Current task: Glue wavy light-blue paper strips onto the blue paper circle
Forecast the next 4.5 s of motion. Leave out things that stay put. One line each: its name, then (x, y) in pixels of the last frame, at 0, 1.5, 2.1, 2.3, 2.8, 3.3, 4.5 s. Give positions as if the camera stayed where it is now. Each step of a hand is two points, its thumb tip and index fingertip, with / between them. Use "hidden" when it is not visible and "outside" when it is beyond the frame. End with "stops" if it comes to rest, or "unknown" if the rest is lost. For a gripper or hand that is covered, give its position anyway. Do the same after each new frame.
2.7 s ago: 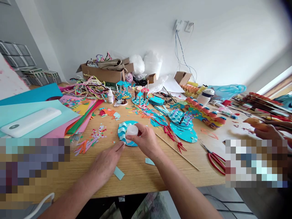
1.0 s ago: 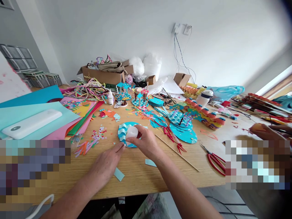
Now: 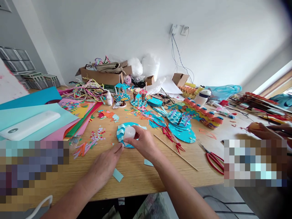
translucent white glue bottle: (129, 134) (129, 134) (136, 132) (138, 134) (138, 135) (137, 135) (146, 134)
right hand: (124, 140)/(128, 137) (123, 139)/(130, 138) (129, 137)/(135, 136) (132, 137)/(137, 136) (133, 138)/(137, 138) (132, 139)/(137, 138) (140, 137)/(144, 135)

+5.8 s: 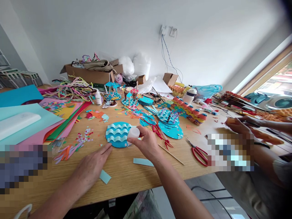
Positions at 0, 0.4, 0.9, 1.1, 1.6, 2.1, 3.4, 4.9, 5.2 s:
translucent white glue bottle: (133, 134) (134, 134) (133, 134) (134, 133) (132, 134) (128, 134) (128, 135) (142, 125) (140, 112)
right hand: (127, 138)/(132, 136) (127, 138)/(133, 136) (128, 137)/(133, 136) (128, 138)/(133, 136) (125, 138)/(130, 136) (121, 139)/(126, 137) (121, 139)/(128, 138) (144, 121)/(144, 122) (142, 108)/(144, 110)

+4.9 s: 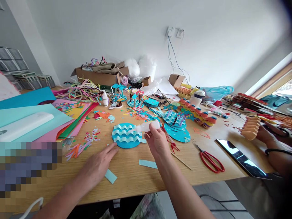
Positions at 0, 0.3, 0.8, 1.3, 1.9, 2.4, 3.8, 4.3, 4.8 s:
translucent white glue bottle: (148, 127) (146, 114) (134, 103) (134, 106) (121, 106) stops
light-blue paper strip: (110, 176) (108, 178) (123, 155) (133, 134) (107, 147) (107, 142) (127, 144) (129, 146) (128, 147)
left hand: (103, 158)/(119, 149) (105, 156)/(119, 150) (120, 138)/(127, 126) (131, 121)/(130, 109) (109, 131)/(109, 132) (107, 128)/(108, 130) (122, 139)/(122, 138) (126, 143)/(125, 141) (126, 143)/(121, 144)
right hand: (150, 122)/(150, 124) (149, 110)/(150, 112) (138, 103)/(137, 103) (128, 112)/(128, 110) (118, 110)/(119, 108) (125, 108)/(125, 108) (130, 148)/(130, 144) (136, 147)/(131, 144) (134, 150)/(136, 148)

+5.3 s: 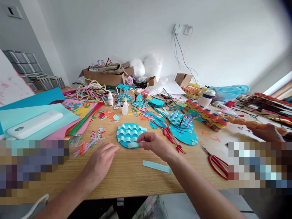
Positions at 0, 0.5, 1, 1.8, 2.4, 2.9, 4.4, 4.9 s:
left hand: (114, 151)/(122, 151) (112, 154)/(125, 148) (112, 153)/(127, 147) (114, 152)/(126, 148) (114, 152)/(126, 147) (122, 146)/(131, 141) (128, 142)/(130, 144) (127, 142)/(129, 144)
right hand: (138, 146)/(137, 144) (132, 146)/(130, 144) (134, 146)/(132, 145) (135, 145)/(131, 144) (144, 145)/(139, 144) (141, 142)/(138, 146) (140, 146)/(140, 148) (140, 146)/(138, 149)

